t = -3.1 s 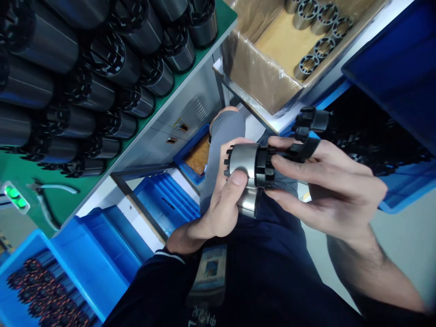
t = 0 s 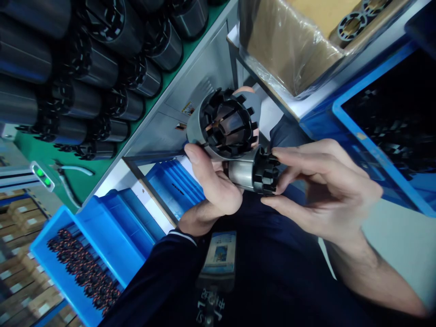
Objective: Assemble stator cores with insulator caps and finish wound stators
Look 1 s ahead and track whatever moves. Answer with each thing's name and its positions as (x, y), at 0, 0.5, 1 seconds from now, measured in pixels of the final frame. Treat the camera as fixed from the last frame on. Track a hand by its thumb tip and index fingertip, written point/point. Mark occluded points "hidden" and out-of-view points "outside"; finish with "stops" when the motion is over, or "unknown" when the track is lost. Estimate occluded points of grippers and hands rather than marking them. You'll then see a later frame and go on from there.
steel stator core: (218, 125) (223, 134) (229, 143)
steel stator core: (243, 172) (244, 176) (246, 181)
black insulator cap: (228, 122) (237, 131) (246, 140)

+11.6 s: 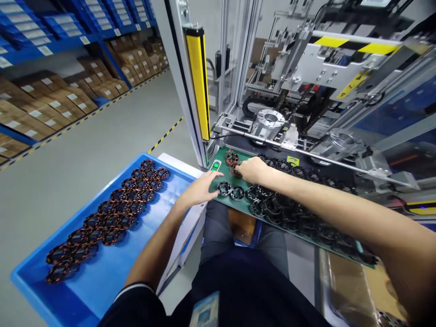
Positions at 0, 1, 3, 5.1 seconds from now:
steel stator core: (237, 193) (272, 207) (355, 129) hidden
steel stator core: (224, 189) (241, 221) hidden (246, 195)
black insulator cap: (237, 192) (268, 216) (357, 126) hidden
black insulator cap: (224, 187) hidden hidden (250, 203)
left hand: (218, 191)/(225, 175) (280, 224)/(259, 198) unknown

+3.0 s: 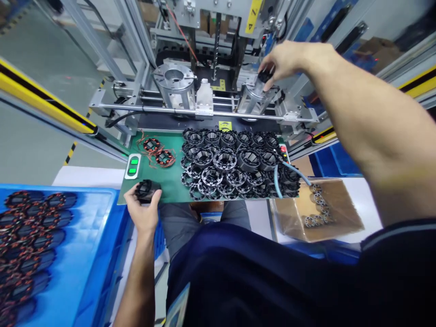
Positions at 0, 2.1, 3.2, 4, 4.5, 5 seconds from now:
steel stator core: (266, 74) hidden hidden hidden hidden (263, 88)
steel stator core: hidden (116, 222) (161, 53) (174, 70) (175, 72) (175, 74)
black insulator cap: (266, 71) hidden hidden hidden hidden (264, 85)
black insulator cap: hidden (130, 227) (160, 48) (173, 67) (174, 69) (175, 71)
right hand: (258, 86)/(266, 76) (146, 158)/(153, 146) (159, 79)/(158, 44) (178, 87)/(172, 70) (127, 59)/(142, 64) (133, 57)/(139, 56)

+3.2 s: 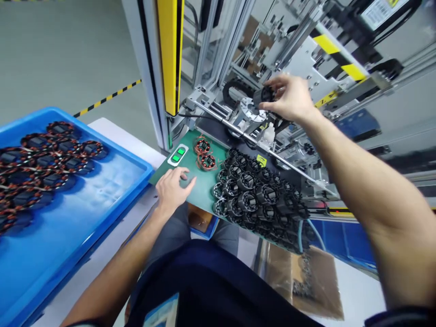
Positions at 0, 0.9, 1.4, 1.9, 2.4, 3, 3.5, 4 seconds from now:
steel stator core: (267, 94) (256, 104) (256, 105) (255, 107) (255, 109) (255, 109) (255, 109) hidden
black insulator cap: (268, 92) (256, 101) (256, 103) (256, 104) (256, 106) (256, 106) (256, 106) hidden
copper-wound stator: (207, 162) (207, 162) (207, 162) (207, 162) (207, 162) (200, 164) (200, 254) (213, 280)
left hand: (193, 176)/(188, 174) (190, 175)/(187, 180) (189, 177)/(188, 181) (188, 177)/(189, 178) (198, 174)/(192, 167) (209, 164)/(203, 160) (210, 265)/(206, 231) (220, 305)/(228, 264)
right hand: (253, 108)/(264, 87) (251, 116)/(251, 101) (231, 80)/(231, 86) (240, 83)/(241, 84) (294, 128)/(297, 126) (355, 219)/(342, 209) (294, 227)/(296, 223) (289, 287)/(289, 263)

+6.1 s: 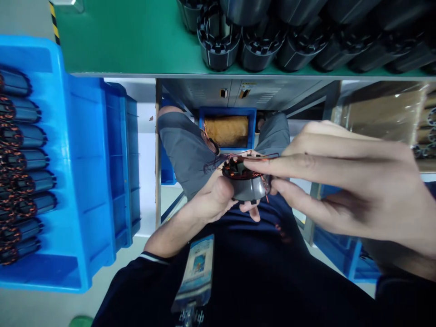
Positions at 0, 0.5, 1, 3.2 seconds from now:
copper-wound stator: (245, 178) (246, 169) (258, 171) (226, 163)
left hand: (203, 194)/(267, 169) (219, 206)/(260, 153) (250, 206)/(274, 169) (263, 184)/(237, 146)
right hand: (275, 180)/(244, 168) (268, 201)/(264, 179) (284, 194)/(274, 176) (271, 185)/(271, 179)

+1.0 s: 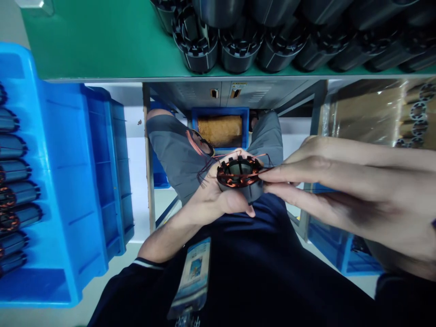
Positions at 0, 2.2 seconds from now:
copper-wound stator: (240, 176) (211, 167)
left hand: (229, 214)/(260, 172) (249, 188)/(223, 150)
right hand: (267, 198)/(255, 182) (259, 187)/(259, 181)

